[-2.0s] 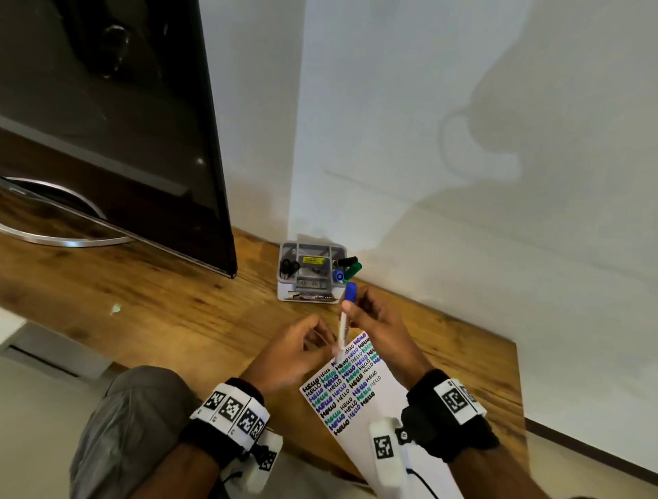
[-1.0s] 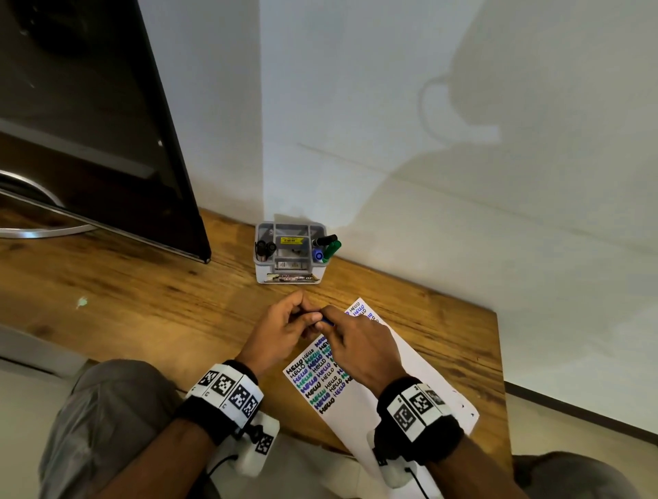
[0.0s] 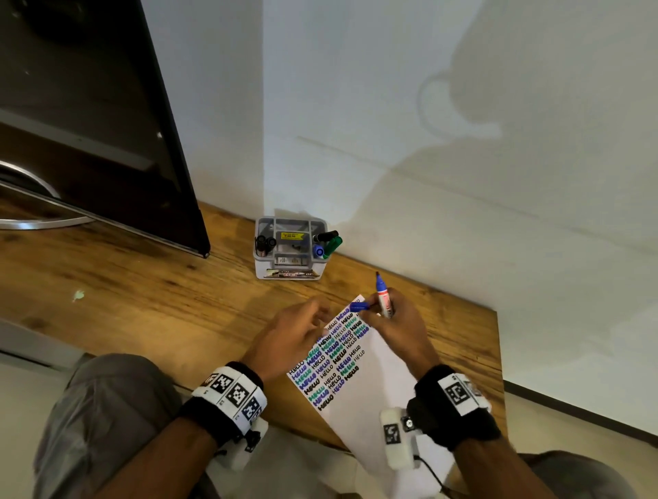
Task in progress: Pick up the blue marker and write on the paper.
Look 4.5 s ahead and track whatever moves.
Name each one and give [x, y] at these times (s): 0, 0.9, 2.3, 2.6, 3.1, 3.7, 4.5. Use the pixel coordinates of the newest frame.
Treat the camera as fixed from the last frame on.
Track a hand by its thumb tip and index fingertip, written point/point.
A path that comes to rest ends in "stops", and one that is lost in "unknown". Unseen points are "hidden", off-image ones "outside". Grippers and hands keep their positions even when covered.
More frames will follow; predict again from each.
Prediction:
white marker with blue tip: [385, 299] [427, 284] [387, 363] [386, 362] [389, 362] [393, 362] [395, 360]
blue marker cap: [359, 307] [409, 318] stops
left hand: [328, 327]/[332, 312] [328, 358]/[344, 338] [319, 359]/[346, 349] stops
right hand: [359, 314]/[365, 308] [434, 295]/[423, 283] [365, 364]/[368, 361] [364, 363]/[366, 359] [365, 364]/[368, 360] [368, 362]/[371, 360] [371, 360]/[374, 358]

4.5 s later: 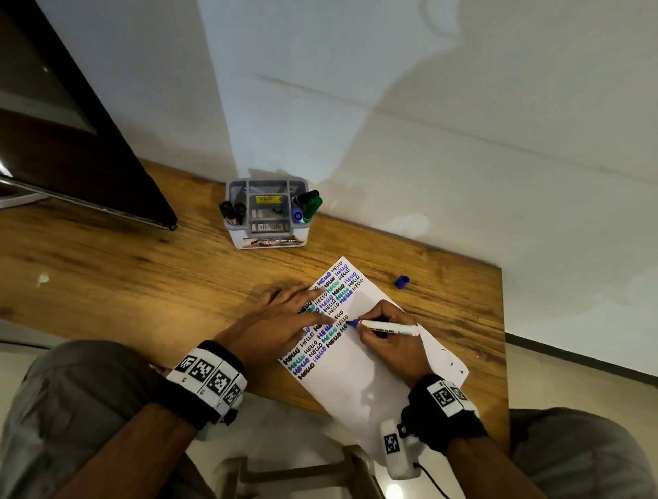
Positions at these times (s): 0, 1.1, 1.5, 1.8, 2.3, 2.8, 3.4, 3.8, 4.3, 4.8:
white marker with blue tip: [386, 327] [389, 325] [442, 298] [421, 278] [358, 295] [371, 285] [349, 279] [354, 281] [324, 202] [254, 182]
blue marker cap: [401, 281] [401, 281] [401, 281] [401, 280] [316, 293] [303, 282] [303, 287] [309, 294] [342, 227] [269, 174]
left hand: [307, 330]/[334, 318] [306, 330]/[334, 318] [306, 331]/[335, 319] [307, 328]/[332, 309] [318, 308]/[319, 293] [311, 296]/[308, 284] [312, 297]/[309, 291] [315, 302]/[316, 299] [293, 289]/[295, 280] [294, 303]/[296, 282]
right hand: [360, 328]/[363, 326] [364, 326]/[368, 324] [414, 283]/[408, 279] [399, 286]/[405, 261] [321, 299]/[333, 274] [342, 281]/[335, 273] [320, 283]/[328, 284] [324, 289]/[327, 286] [321, 197]/[315, 211] [252, 180]/[251, 177]

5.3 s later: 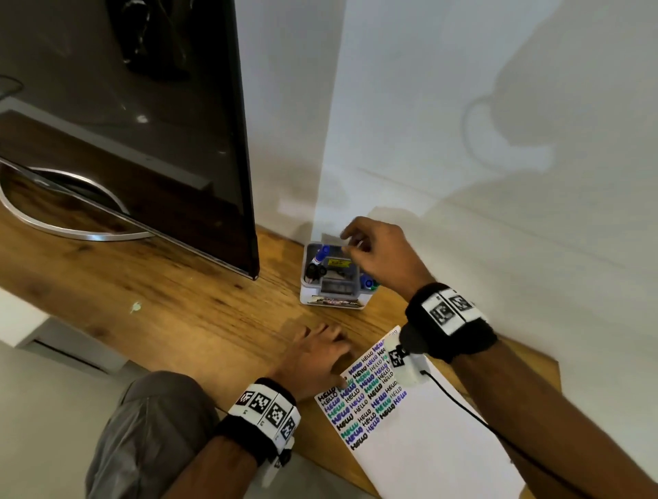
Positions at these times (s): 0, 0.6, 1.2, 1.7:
white paper with colorful writing: [413, 431] [421, 432] [433, 414] [437, 417]
left hand: [351, 381]/[355, 348] [353, 375]/[358, 348] [378, 432]/[389, 375] [377, 429]/[388, 375]
right hand: [346, 248]/[341, 240] [450, 472]/[426, 418] [431, 445]/[448, 402] [437, 458]/[448, 403]

